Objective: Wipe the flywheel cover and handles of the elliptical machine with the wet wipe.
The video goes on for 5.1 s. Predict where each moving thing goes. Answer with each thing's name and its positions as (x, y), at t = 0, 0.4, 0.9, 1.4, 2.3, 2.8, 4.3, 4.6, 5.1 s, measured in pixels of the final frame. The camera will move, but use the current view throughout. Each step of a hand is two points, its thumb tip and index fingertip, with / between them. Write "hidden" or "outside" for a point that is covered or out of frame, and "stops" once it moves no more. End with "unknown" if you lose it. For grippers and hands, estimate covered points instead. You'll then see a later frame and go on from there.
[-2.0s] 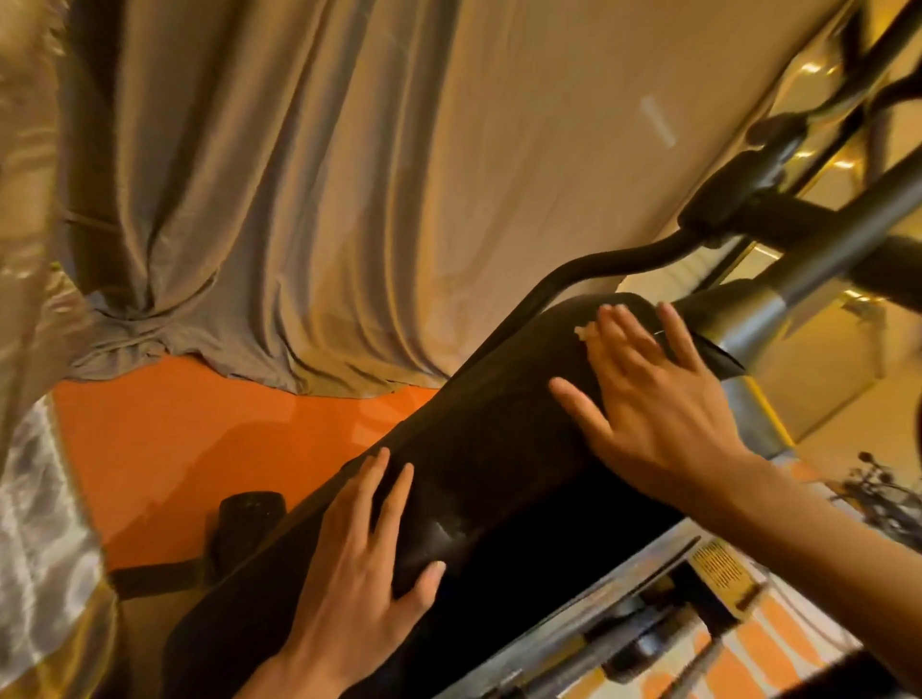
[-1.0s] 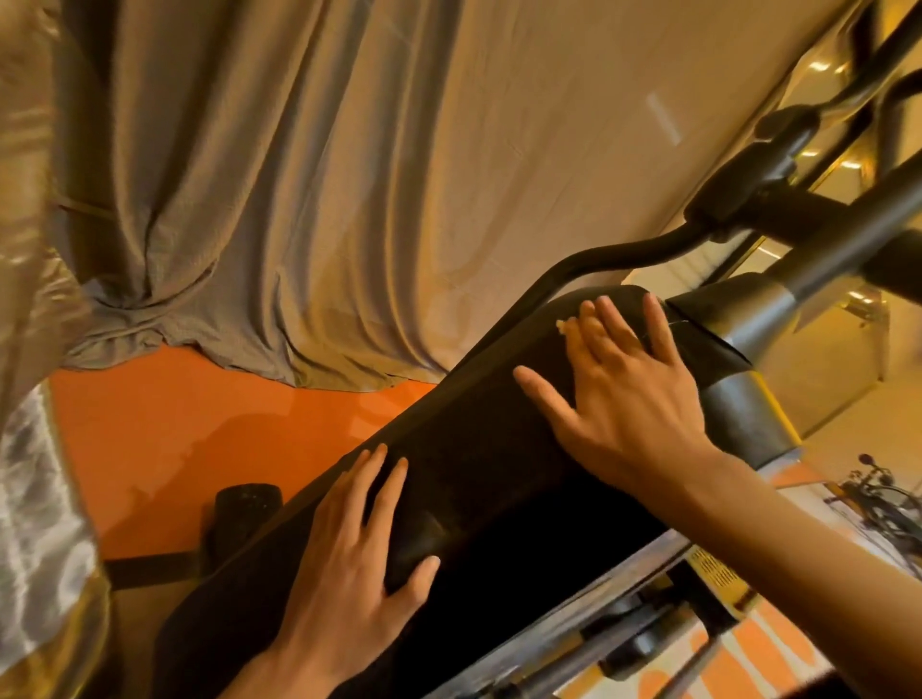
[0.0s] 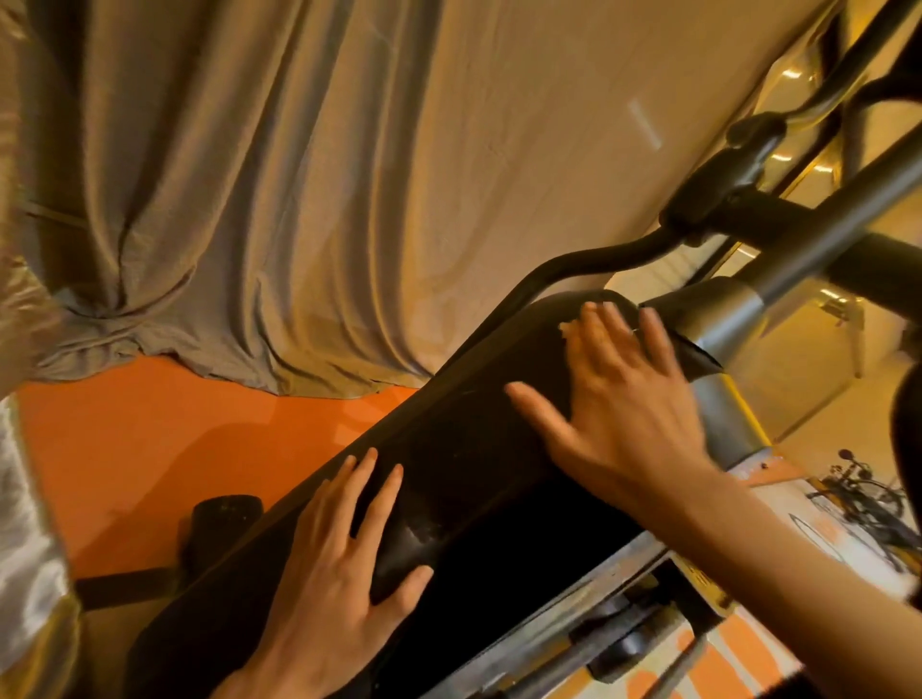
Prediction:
white wet wipe: (563, 329) (591, 299) (609, 298) (626, 297) (517, 361) (499, 405) hidden (431, 492) (444, 530)
left hand: (423, 558)/(402, 464) (423, 561)/(406, 468) (416, 572)/(405, 472) (419, 573)/(405, 476) (420, 558)/(400, 466) (421, 554)/(398, 466) (446, 546)/(413, 476) (445, 534)/(410, 458) (431, 550)/(418, 473)
right hand: (510, 378)/(560, 313) (545, 342)/(595, 284) (528, 320)/(594, 276) (569, 338)/(624, 288) (443, 458)/(522, 361) (451, 491)/(509, 407) (460, 535)/(473, 453) (485, 528)/(476, 457) (483, 525)/(480, 462)

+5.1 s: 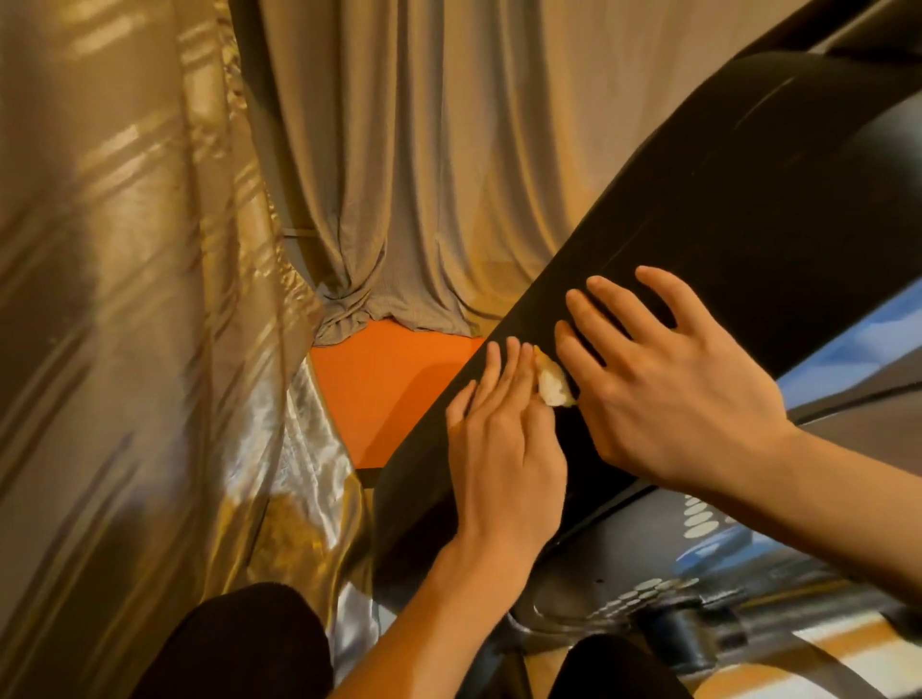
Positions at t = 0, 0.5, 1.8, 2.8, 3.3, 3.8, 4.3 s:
left hand: (527, 393)/(527, 338) (522, 387)/(519, 345) (530, 357)/(513, 314) (526, 491)/(494, 419) (532, 462)/(512, 393) (541, 453)/(495, 392) (516, 475)/(488, 413)

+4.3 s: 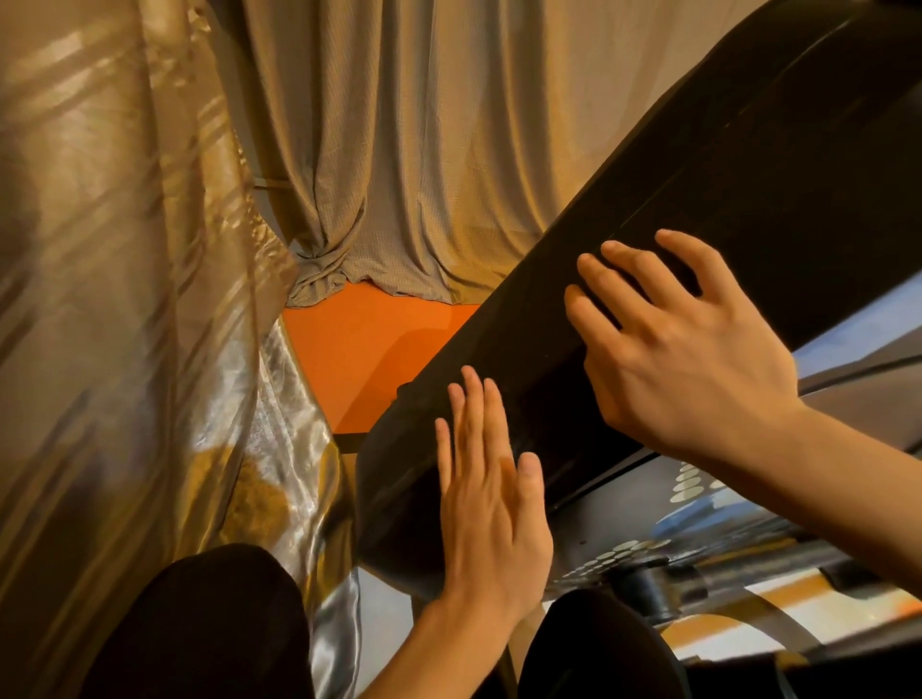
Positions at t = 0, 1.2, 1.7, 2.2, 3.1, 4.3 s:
left hand: (524, 440)/(489, 377) (531, 418)/(475, 356) (460, 444)/(422, 394) (406, 477)/(373, 441) (421, 494)/(380, 454) (557, 562)/(482, 477)
right hand: (590, 327)/(598, 276) (585, 335)/(594, 283) (584, 339)/(592, 285) (588, 329)/(588, 277) (574, 339)/(582, 281) (568, 339)/(582, 281)

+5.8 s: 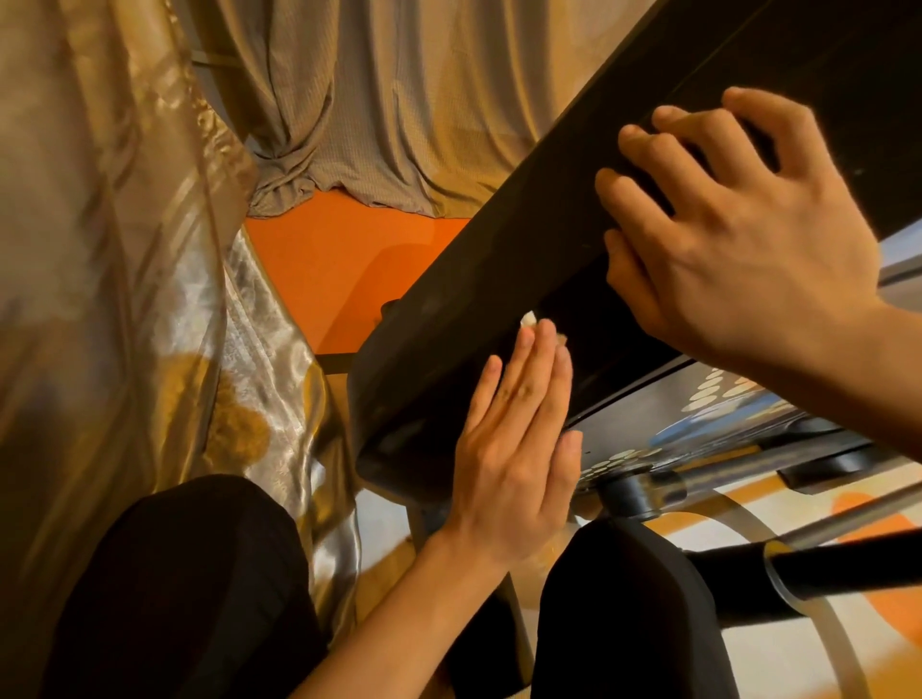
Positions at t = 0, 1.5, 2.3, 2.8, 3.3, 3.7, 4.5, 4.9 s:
white wet wipe: (529, 321) (513, 385) (488, 388) (472, 389) (410, 398) (370, 404) (368, 489) hidden
left hand: (564, 412)/(554, 342) (601, 463)/(510, 386) (440, 447)/(377, 416) (573, 485)/(474, 389) (525, 464)/(438, 393) (421, 434)/(365, 404) (422, 488)/(395, 462) (573, 336)/(494, 263)
right hand: (615, 214)/(640, 145) (612, 226)/(637, 153) (604, 248)/(621, 163) (593, 251)/(608, 173) stops

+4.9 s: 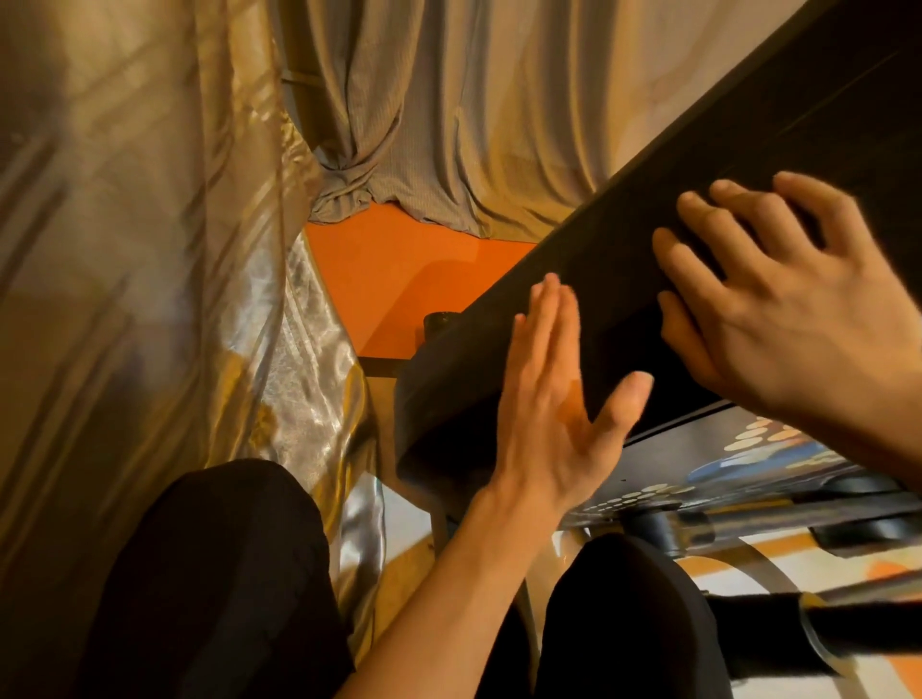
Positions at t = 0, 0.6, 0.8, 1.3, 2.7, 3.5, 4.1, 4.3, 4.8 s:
white wet wipe: hidden hidden hidden hidden hidden hidden (422, 367) (543, 288) (600, 263)
left hand: (644, 362)/(563, 289) (601, 265)/(566, 221) (654, 205)/(636, 164) (649, 228)/(630, 177) (557, 299)/(543, 243) (420, 394)/(407, 360) (460, 407)/(424, 362) (600, 362)/(529, 282) (655, 296)/(575, 197)
right hand: (673, 287)/(686, 218) (671, 287)/(685, 226) (670, 289)/(683, 225) (670, 287)/(683, 228) (670, 293)/(685, 220) (670, 299)/(679, 223) (665, 301)/(674, 224) (663, 294)/(677, 224) (647, 324)/(598, 239)

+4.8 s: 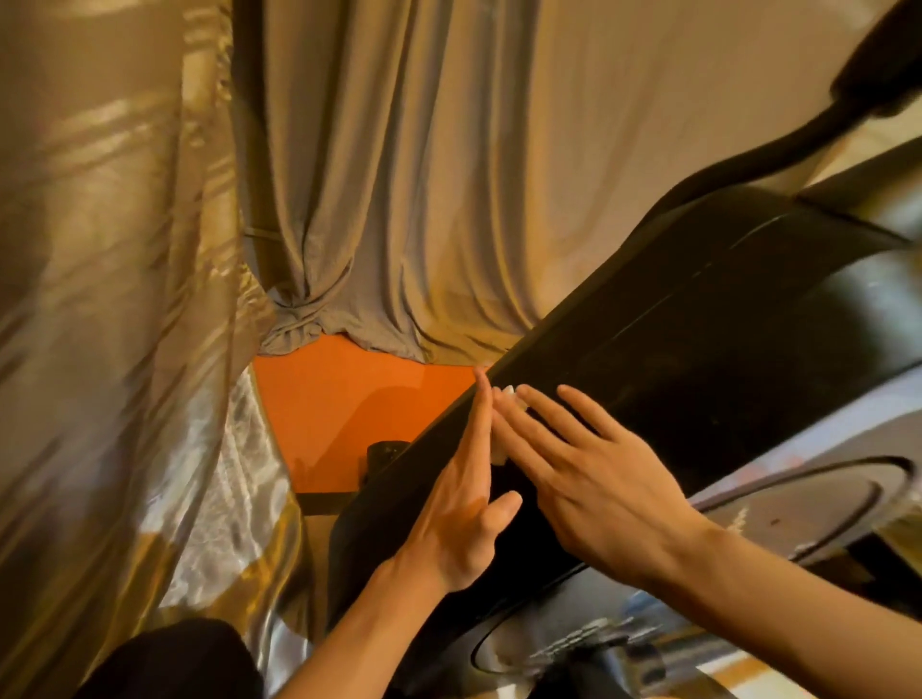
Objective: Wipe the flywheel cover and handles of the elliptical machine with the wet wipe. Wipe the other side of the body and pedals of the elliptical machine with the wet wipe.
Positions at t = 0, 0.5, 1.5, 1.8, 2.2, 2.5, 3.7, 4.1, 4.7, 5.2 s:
white wet wipe: (500, 429) (625, 302) (723, 272) (572, 347) (517, 415) hidden hidden hidden hidden (510, 183)
left hand: (535, 468)/(480, 374) (501, 469)/(487, 404) (505, 474)/(487, 409) (507, 475)/(483, 409) (477, 473)/(457, 410) (362, 526)/(332, 522) (158, 152)/(95, 275) outside/(263, 69) (344, 79)/(302, 111) (481, 98)/(470, 119)
right hand: (543, 479)/(500, 406) (604, 372)/(640, 312) (669, 358)/(709, 287) (544, 418)/(557, 353) (508, 451)/(542, 419) (397, 553)/(444, 553) (453, 284)/(496, 366) (416, 152)/(448, 218) (450, 126)/(453, 163) (527, 168)/(521, 203)

